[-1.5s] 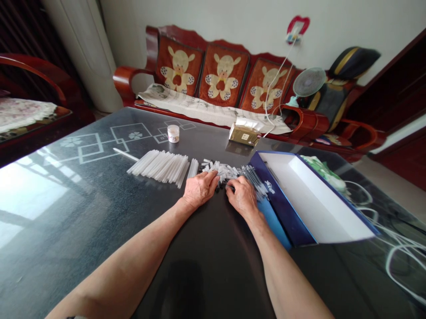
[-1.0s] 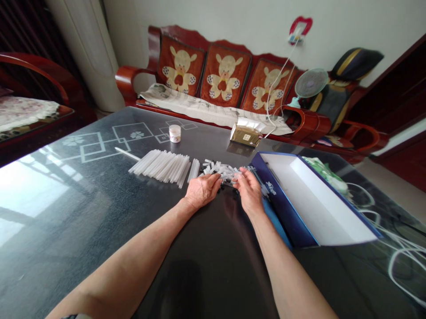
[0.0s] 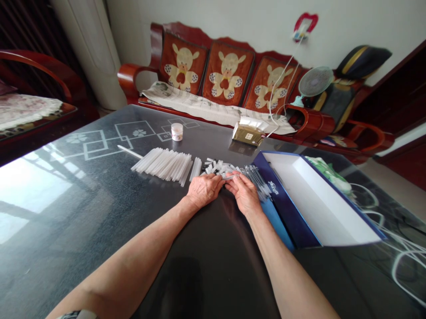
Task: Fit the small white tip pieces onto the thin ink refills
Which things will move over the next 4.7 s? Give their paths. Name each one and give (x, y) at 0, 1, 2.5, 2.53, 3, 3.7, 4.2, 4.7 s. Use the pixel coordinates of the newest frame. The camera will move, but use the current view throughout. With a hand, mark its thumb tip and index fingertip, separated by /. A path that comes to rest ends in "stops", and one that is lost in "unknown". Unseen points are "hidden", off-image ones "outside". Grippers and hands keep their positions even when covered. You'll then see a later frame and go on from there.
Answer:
translucent pen with refill: (224, 179) (229, 175) (288, 179) (289, 178) hidden hidden hidden hidden
left hand: (224, 181)/(218, 185) (223, 180)/(224, 175) (198, 164)/(200, 156) (197, 163)/(198, 155) (194, 161)/(196, 160) (199, 167)/(198, 161) (194, 184)/(198, 178) (203, 194)/(203, 194)
right hand: (234, 175)/(233, 173) (228, 179)/(228, 175) (293, 174)/(290, 177) (295, 172)/(291, 176) (232, 188)/(225, 186) (228, 191)/(222, 188) stops

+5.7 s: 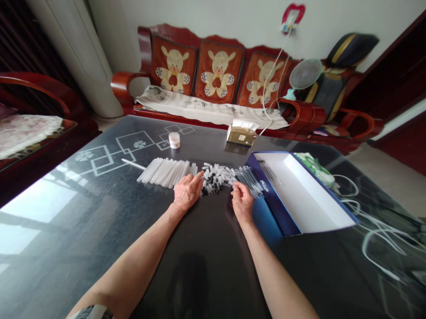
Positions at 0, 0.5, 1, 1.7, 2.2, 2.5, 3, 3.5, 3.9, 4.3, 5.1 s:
thin ink refill: hidden hidden hidden (239, 179) (229, 182) (218, 183) hidden hidden hidden hidden hidden
left hand: (203, 180)/(203, 173) (208, 182)/(209, 175) (208, 182)/(209, 176) (210, 185)/(211, 179) (211, 187)/(211, 183) (211, 188)/(212, 184) (209, 185)/(208, 185) (206, 184)/(212, 176) (196, 177)/(200, 168) (197, 178)/(201, 169) (206, 182)/(207, 177)

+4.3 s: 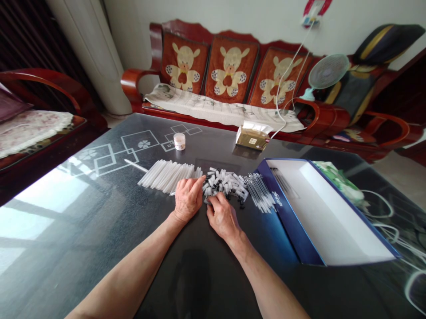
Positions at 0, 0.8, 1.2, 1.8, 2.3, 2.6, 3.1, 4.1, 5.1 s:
translucent pen barrel: hidden (197, 191) (196, 191) (195, 191) (210, 191) (213, 191) (214, 192) stops
small translucent pen cap: hidden (222, 188) (223, 189) (211, 210) stops
left hand: (200, 186)/(204, 177) (209, 191)/(211, 185) (209, 192)/(211, 186) (207, 190)/(209, 184) (210, 193)/(213, 187) (213, 195)/(215, 189) (213, 196)/(216, 190) (215, 199)/(216, 196) (216, 200)/(216, 197)
right hand: (210, 205)/(206, 202) (223, 191)/(223, 184) (225, 191)/(225, 187) (218, 202)/(214, 200) (221, 192)/(219, 190) (220, 193)/(217, 191) (219, 195)/(217, 193) (221, 196)/(219, 198) (221, 194)/(220, 202)

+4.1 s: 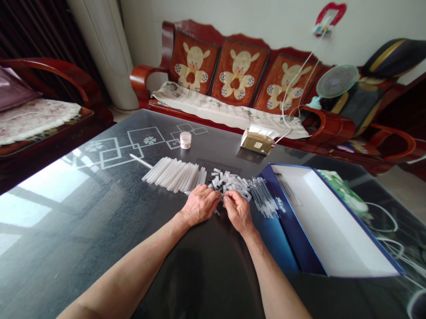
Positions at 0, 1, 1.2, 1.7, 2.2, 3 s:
translucent pen barrel: (219, 196) (219, 197) (219, 197) (219, 195) (212, 180) (218, 187)
small pen tip piece: (223, 196) (223, 197) (223, 197) (222, 195) (210, 163) hidden
small translucent pen cap: (217, 212) (217, 212) (217, 212) (217, 212) (214, 208) (226, 190)
left hand: (219, 200)/(220, 197) (220, 201)/(220, 198) (220, 201)/(220, 198) (220, 201)/(221, 198) (211, 187)/(212, 183) (214, 192)/(217, 186)
right hand: (225, 197)/(223, 200) (225, 196)/(224, 204) (226, 194)/(224, 206) (224, 195)/(223, 205) (214, 201)/(212, 205) (226, 192)/(225, 191)

